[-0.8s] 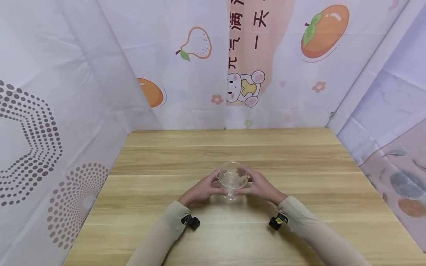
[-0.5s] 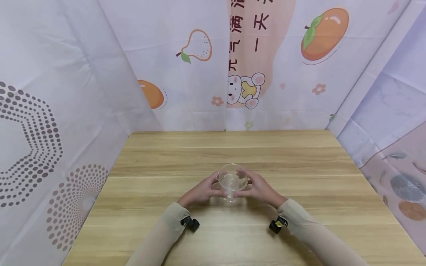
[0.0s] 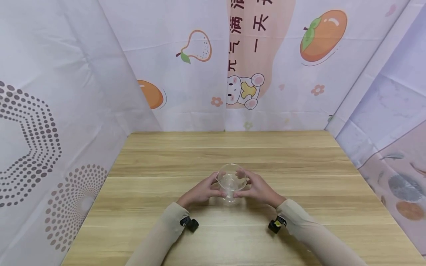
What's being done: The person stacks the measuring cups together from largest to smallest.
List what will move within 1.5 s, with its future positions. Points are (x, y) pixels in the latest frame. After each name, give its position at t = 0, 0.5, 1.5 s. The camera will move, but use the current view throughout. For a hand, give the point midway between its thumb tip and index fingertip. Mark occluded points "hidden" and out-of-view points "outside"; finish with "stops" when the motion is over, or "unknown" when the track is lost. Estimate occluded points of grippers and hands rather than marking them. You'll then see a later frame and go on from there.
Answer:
left hand: (225, 185) (226, 182) (225, 176)

